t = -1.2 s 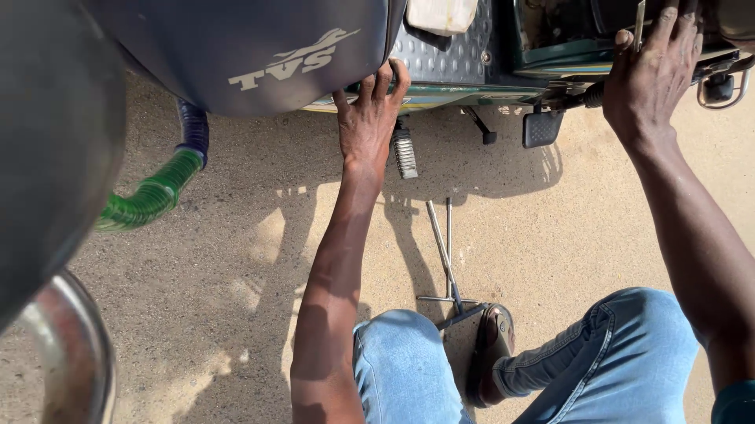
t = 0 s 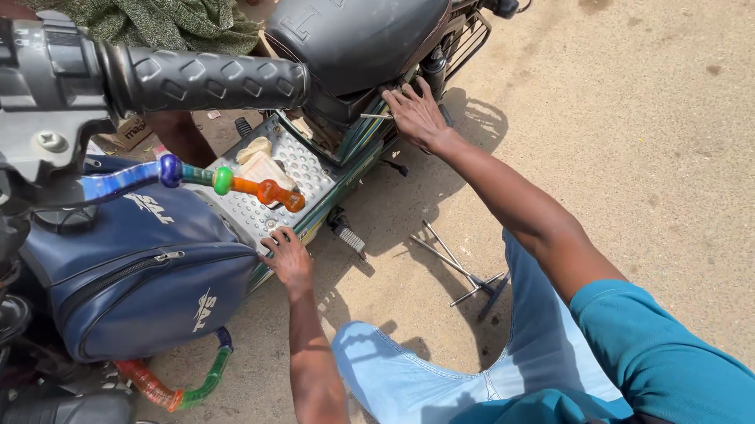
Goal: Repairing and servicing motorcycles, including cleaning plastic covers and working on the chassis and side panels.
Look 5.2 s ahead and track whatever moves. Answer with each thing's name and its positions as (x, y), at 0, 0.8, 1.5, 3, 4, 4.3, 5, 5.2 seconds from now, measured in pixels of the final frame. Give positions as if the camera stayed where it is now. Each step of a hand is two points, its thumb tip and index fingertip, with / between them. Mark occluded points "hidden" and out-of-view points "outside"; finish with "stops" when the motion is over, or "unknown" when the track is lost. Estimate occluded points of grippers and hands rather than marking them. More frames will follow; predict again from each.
green-handled screwdriver: (382, 117) (389, 142) (418, 124) (464, 154) (529, 127) (542, 93) (536, 106) (537, 105)
left hand: (306, 257)/(280, 227) (329, 141)/(306, 130) (349, 102)/(331, 42) (441, 112)/(445, 114) (488, 129)/(492, 112) (502, 122)/(509, 109) (508, 124)/(495, 124) (507, 112)/(506, 113)
right hand: (403, 111)/(387, 87) (400, 125)/(390, 110) (406, 97)/(403, 98) (452, 151)/(440, 153) (525, 126)/(512, 115) (553, 95)/(545, 79) (547, 109)/(540, 98) (544, 104)/(540, 98)

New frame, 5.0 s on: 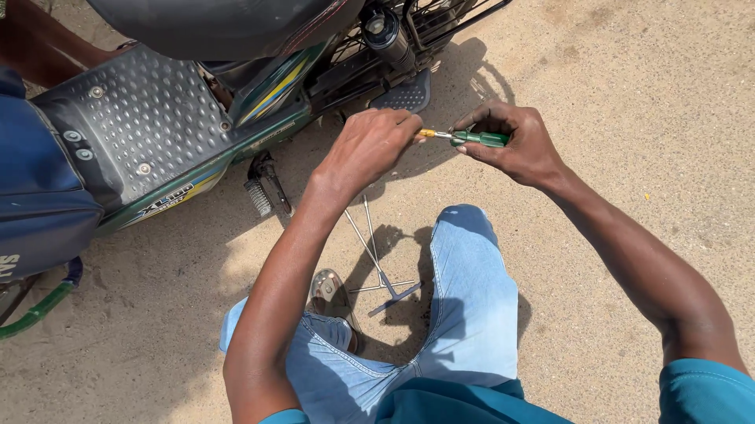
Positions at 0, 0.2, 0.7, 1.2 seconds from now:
green-handled screwdriver: (458, 137) (454, 138) (382, 107) (357, 98)
left hand: (418, 145)/(409, 136) (418, 132)/(418, 132) (263, 52)/(192, 37) (175, 5)/(126, 1)
right hand: (462, 149)/(462, 129) (457, 142)/(459, 130) (387, 118)/(381, 107) (361, 113)/(362, 99)

